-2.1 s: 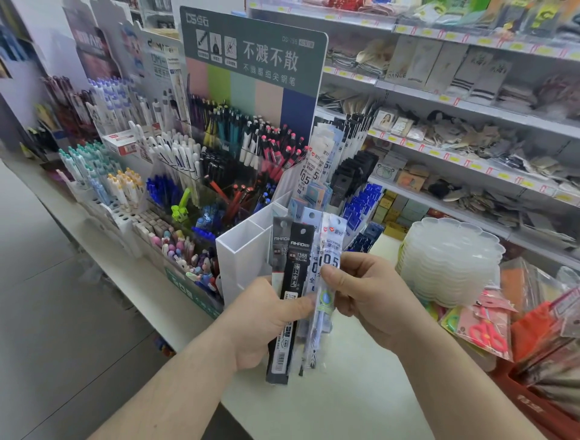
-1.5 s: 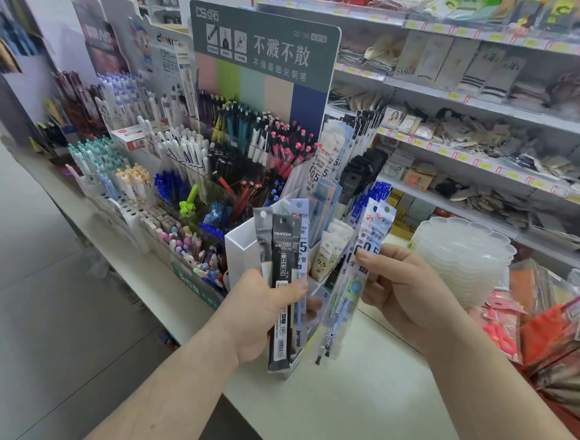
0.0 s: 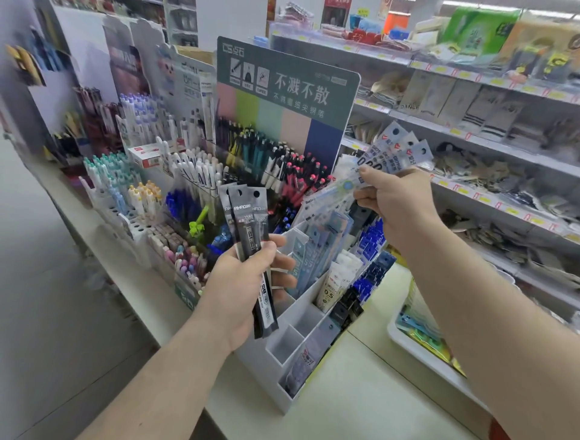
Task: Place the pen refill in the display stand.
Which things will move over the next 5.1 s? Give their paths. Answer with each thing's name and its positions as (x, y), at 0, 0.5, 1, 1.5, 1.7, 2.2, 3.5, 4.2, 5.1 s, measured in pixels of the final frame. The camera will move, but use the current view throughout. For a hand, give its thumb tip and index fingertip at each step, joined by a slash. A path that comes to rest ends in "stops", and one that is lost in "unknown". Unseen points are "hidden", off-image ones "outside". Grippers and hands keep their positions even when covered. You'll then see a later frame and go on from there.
blue-white pen refill packs: (355, 180) (350, 184) (343, 187) (334, 186) (331, 192) (322, 194) (314, 204) (311, 206) (320, 210)
black pen refill packs: (256, 261) (257, 262) (261, 268) (256, 270) (257, 273) (269, 276) (274, 277) (267, 278) (289, 284)
left hand: (271, 242)/(286, 240) (273, 242)/(289, 241) (278, 249)/(292, 247) (275, 250)/(287, 248) (274, 254)/(287, 252) (286, 259)/(298, 256) (293, 262)/(304, 257) (285, 263)/(297, 259) (309, 269)/(322, 266)
right hand: (360, 166)/(366, 172) (350, 175)/(356, 177) (345, 179)/(352, 180) (334, 182)/(337, 181) (334, 194)/(338, 194) (308, 189)/(329, 178) (330, 199)/(324, 208) (331, 199)/(329, 203) (326, 197)/(333, 206)

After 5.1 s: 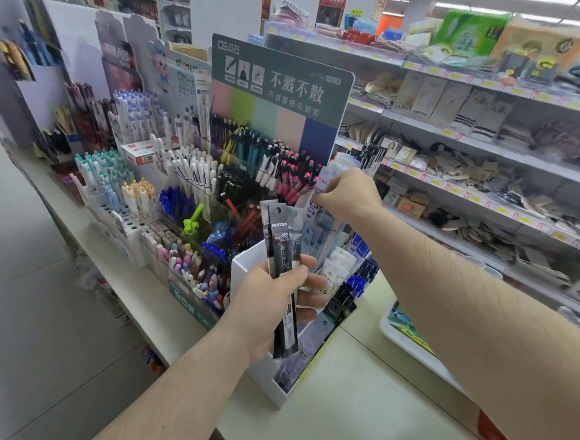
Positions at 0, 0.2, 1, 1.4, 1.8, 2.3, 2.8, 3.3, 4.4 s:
black pen refill packs: (285, 279) (304, 286) (363, 337) (370, 341) (380, 343) (354, 328) (372, 337) (371, 341) (422, 231)
left hand: (304, 264)/(317, 261) (326, 273)/(338, 271) (374, 335)/(389, 329) (366, 314)/(368, 325) (390, 370)/(400, 329) (377, 322)/(385, 321) (383, 324)/(394, 347) (377, 302)/(392, 349) (335, 292)/(344, 293)
right hand: (321, 194)/(327, 203) (331, 182)/(336, 197) (370, 307)/(364, 306) (369, 305)/(370, 315) (376, 308)/(378, 319) (432, 300)/(411, 308) (395, 310)/(388, 311) (385, 317)/(390, 329) (425, 226)/(422, 233)

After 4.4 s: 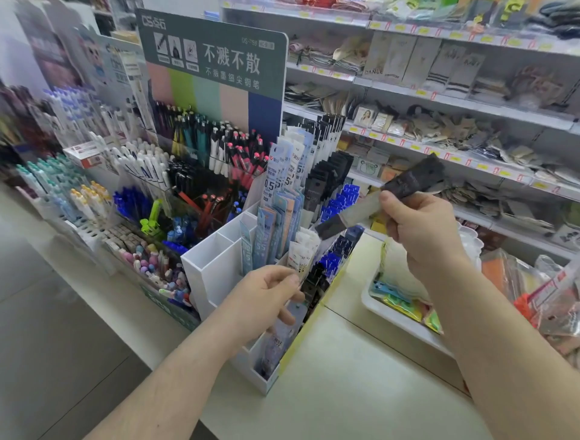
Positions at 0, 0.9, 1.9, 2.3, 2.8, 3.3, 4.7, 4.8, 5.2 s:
black pen refill packs: (379, 200) (314, 188) hidden hidden hidden hidden (311, 193) stops
left hand: (295, 275)/(305, 275) (282, 291)/(293, 286) (309, 148)/(317, 128) (322, 158)/(320, 116) (315, 158)/(321, 118) (320, 176)/(321, 131) (298, 353)/(310, 308) (299, 344)/(315, 297) (299, 345)/(311, 301)
right hand: (382, 194)/(378, 202) (309, 204)/(322, 198) (349, 159)/(345, 112) (330, 145)/(321, 92) (327, 133)/(321, 133) (345, 146)/(341, 144) (328, 304)/(334, 266) (316, 311)/(319, 270) (335, 266)/(344, 221)

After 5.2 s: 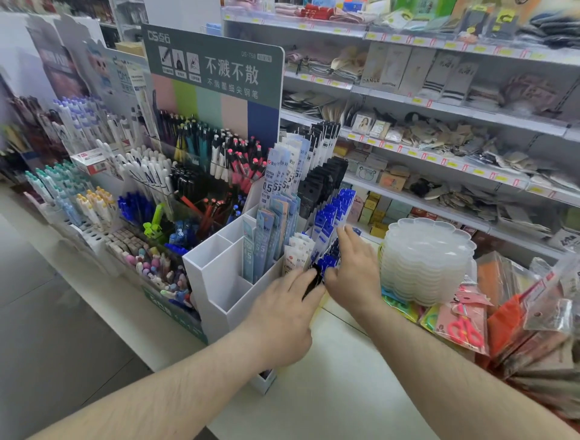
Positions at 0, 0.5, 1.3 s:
left hand: (296, 343)/(309, 301) (330, 272)/(339, 219) (336, 313)/(341, 265)
right hand: (332, 267)/(340, 224) (337, 227)/(343, 190) (346, 324)/(353, 272)

